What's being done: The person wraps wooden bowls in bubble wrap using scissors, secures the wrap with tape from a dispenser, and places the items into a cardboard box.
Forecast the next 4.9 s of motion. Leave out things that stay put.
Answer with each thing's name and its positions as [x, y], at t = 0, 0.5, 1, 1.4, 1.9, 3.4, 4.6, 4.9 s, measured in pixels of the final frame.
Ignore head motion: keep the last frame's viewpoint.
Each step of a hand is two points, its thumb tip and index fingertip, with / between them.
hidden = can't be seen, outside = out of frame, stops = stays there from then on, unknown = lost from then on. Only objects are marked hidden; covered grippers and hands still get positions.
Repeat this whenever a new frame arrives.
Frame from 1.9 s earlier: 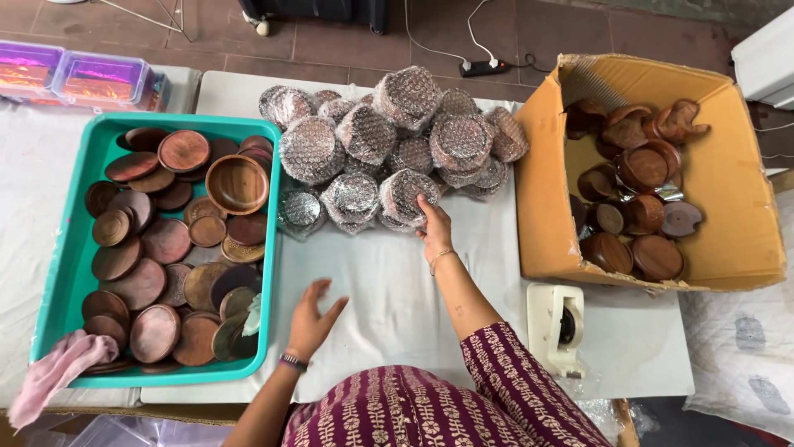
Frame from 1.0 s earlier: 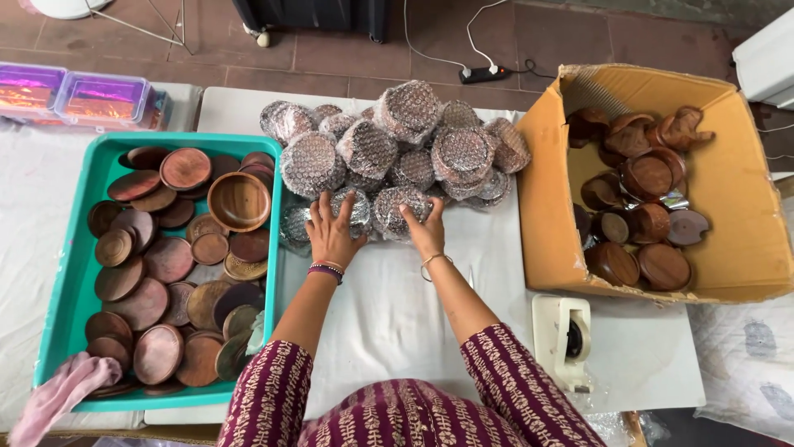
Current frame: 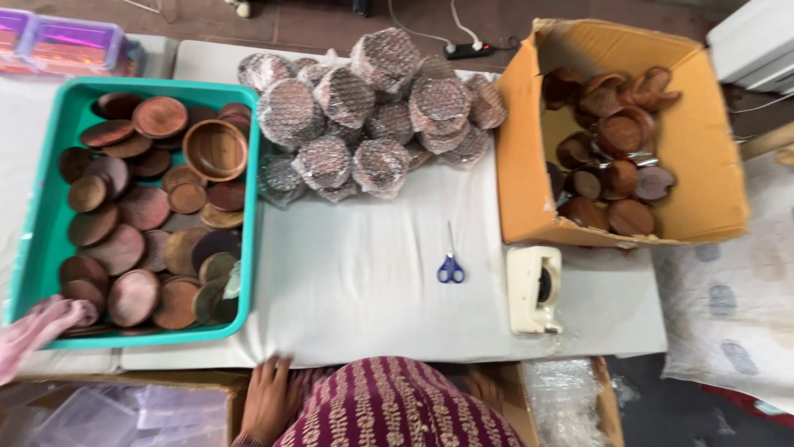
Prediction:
carved brown wooden bowl: hidden hidden hidden hidden [618, 124] [390, 239] [353, 237] [389, 225]

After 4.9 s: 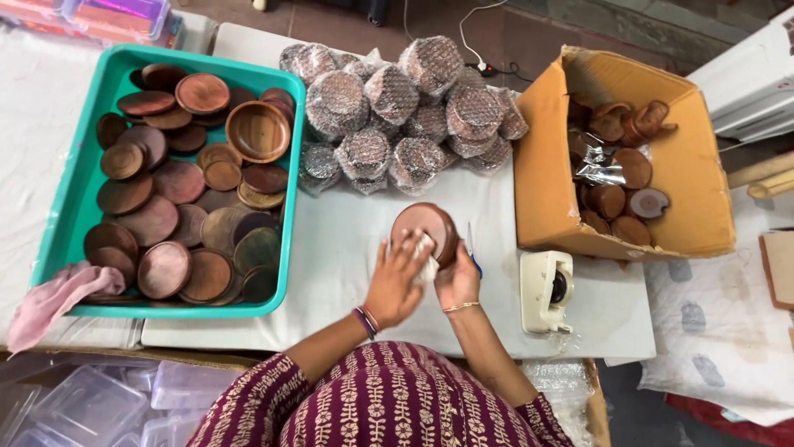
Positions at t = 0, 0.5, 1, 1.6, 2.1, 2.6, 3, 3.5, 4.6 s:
carved brown wooden bowl: [424, 235] [420, 235] [425, 238] [408, 246] [405, 261] [421, 251] [423, 248] [430, 240] [424, 239]
small white wiping cloth: [426, 258] [439, 260] [434, 254] [406, 371] hidden hidden hidden [367, 270] [413, 230]
left hand: [419, 273]/[429, 233] [430, 277]/[444, 241] [434, 272]/[444, 242] [431, 331]/[465, 292] [420, 374]/[433, 365] [475, 275]/[483, 269] [467, 245]/[475, 229] [417, 237]/[423, 213] [417, 238]/[421, 206]
right hand: [462, 242]/[446, 230] [458, 243]/[443, 232] [466, 237]/[445, 227] [431, 256]/[431, 261] [426, 260]/[429, 264] [440, 254]/[441, 257] [442, 251]/[443, 256] [462, 241]/[442, 232] [457, 236]/[437, 228]

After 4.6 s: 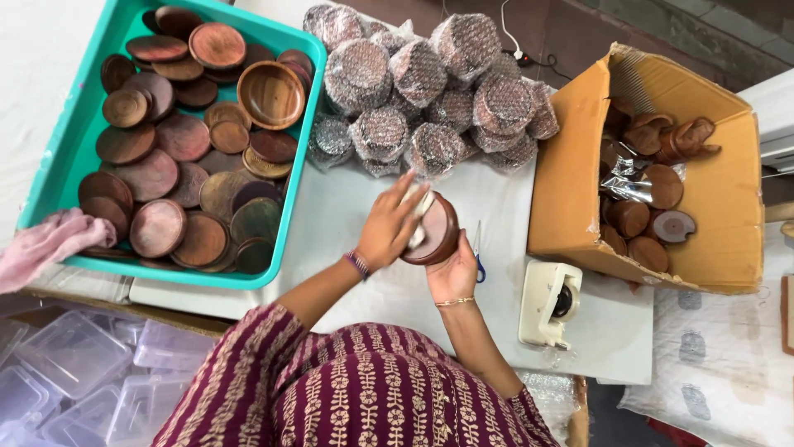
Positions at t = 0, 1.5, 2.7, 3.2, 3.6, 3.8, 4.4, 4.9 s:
carved brown wooden bowl: [429, 228] [423, 244] [422, 229] [418, 225] [427, 243] [432, 247] [397, 231] [408, 232]
small white wiping cloth: [419, 217] [438, 211] [439, 255] [435, 252] [428, 193] [427, 207] [380, 206] [428, 246]
left hand: [422, 226]/[432, 194] [432, 213]/[441, 196] [440, 276]/[444, 231] [440, 296]/[450, 254] [432, 200]/[438, 175] [428, 215]/[436, 191] [376, 191]/[407, 205] [421, 253]/[435, 232]
right hand: [464, 231]/[445, 219] [474, 250]/[432, 239] [488, 245]/[444, 223] [485, 245]/[440, 226] [467, 254]/[433, 230] [467, 254]/[432, 231] [422, 275]/[423, 268] [390, 258]/[401, 234]

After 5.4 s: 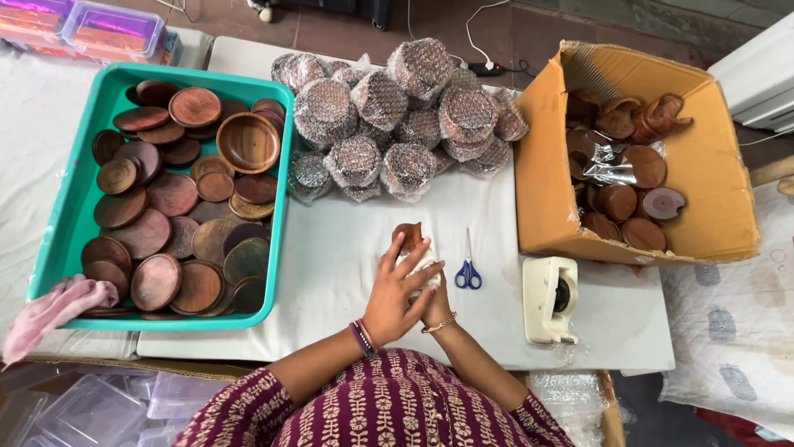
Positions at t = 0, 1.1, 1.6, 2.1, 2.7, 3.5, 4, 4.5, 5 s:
carved brown wooden bowl: [409, 247] [415, 246] [408, 252] [421, 251] [417, 248] [410, 272] stops
small white wiping cloth: [422, 269] [418, 265] [423, 268] [404, 254] [424, 267] [407, 230] [397, 225] [395, 226] [390, 227]
left hand: [428, 286]/[441, 262] [416, 278]/[432, 248] [422, 285]/[433, 259] [402, 264]/[404, 231] [420, 285]/[433, 256] [406, 243]/[414, 217] [407, 244]/[417, 225] [403, 243]/[411, 222] [407, 243]/[406, 218]
right hand: [406, 272]/[406, 251] [400, 281]/[409, 252] [400, 288]/[403, 258] [401, 286]/[407, 257] [403, 289]/[411, 258] [390, 301]/[397, 269] [392, 298]/[395, 276] stops

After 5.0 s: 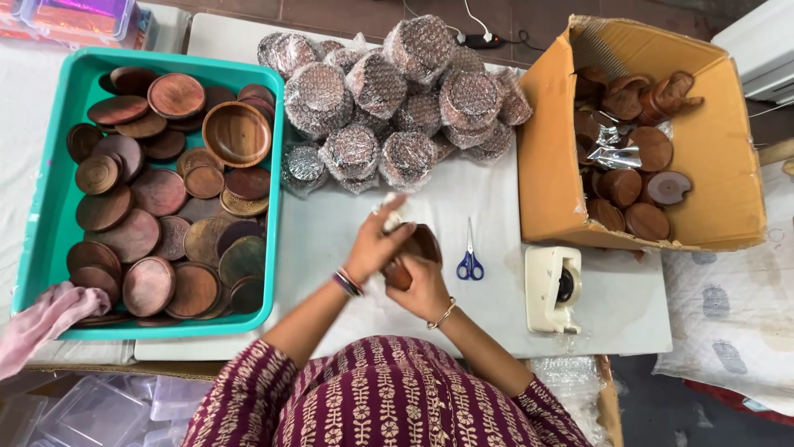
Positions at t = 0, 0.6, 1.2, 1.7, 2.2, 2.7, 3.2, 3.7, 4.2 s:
carved brown wooden bowl: [413, 255] [360, 240] [397, 269] [403, 230] [405, 239] [397, 250] [403, 247] [411, 240] [418, 242]
small white wiping cloth: [392, 214] [338, 210] [374, 240] [409, 237] [419, 244] [396, 218] [414, 237] [421, 241] [400, 232]
left hand: [410, 230]/[408, 203] [344, 222]/[349, 205] [389, 257]/[389, 231] [412, 247]/[404, 219] [426, 268]/[431, 247] [386, 207]/[404, 222] [419, 257]/[423, 245] [415, 261]/[426, 229] [399, 247]/[392, 210]
right hand: [389, 284]/[399, 265] [375, 316]/[382, 315] [392, 270]/[392, 258] [414, 248]/[408, 231] [457, 236]/[414, 231] [415, 263]/[421, 267] [390, 275]/[394, 258] [394, 265]/[405, 253] [438, 241]/[416, 234]

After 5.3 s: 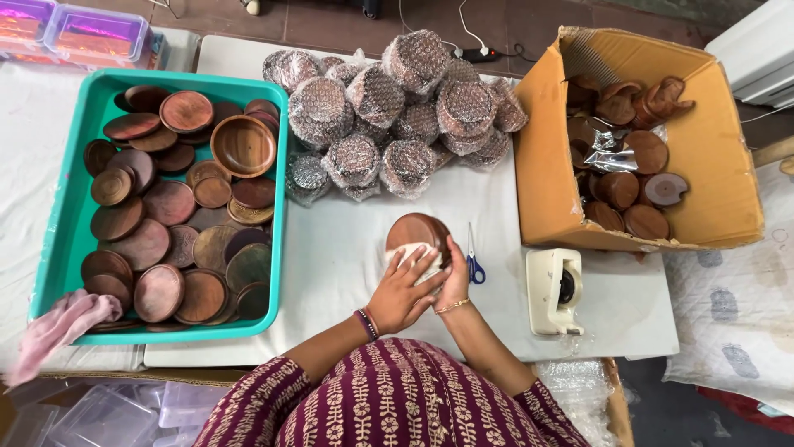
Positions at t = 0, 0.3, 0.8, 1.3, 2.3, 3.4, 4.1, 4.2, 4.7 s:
carved brown wooden bowl: [418, 245] [401, 270] [371, 263] [382, 263] [431, 254] [433, 250] [426, 252] [420, 255] [427, 249]
small white wiping cloth: [414, 260] [411, 221] [342, 244] [353, 246] [426, 261] [423, 250] [436, 268] [426, 254] [430, 270]
left hand: [428, 289]/[435, 261] [404, 229]/[410, 210] [363, 238]/[360, 255] [373, 237]/[374, 248] [432, 293]/[416, 246] [438, 311]/[424, 250] [438, 328]/[438, 276] stops
right hand: [454, 239]/[433, 233] [430, 249]/[414, 244] outside/[451, 287] outside/[546, 394] [469, 248]/[423, 222] [471, 245]/[434, 224] [465, 241]/[425, 229] [454, 242]/[415, 237] [471, 240]/[424, 228]

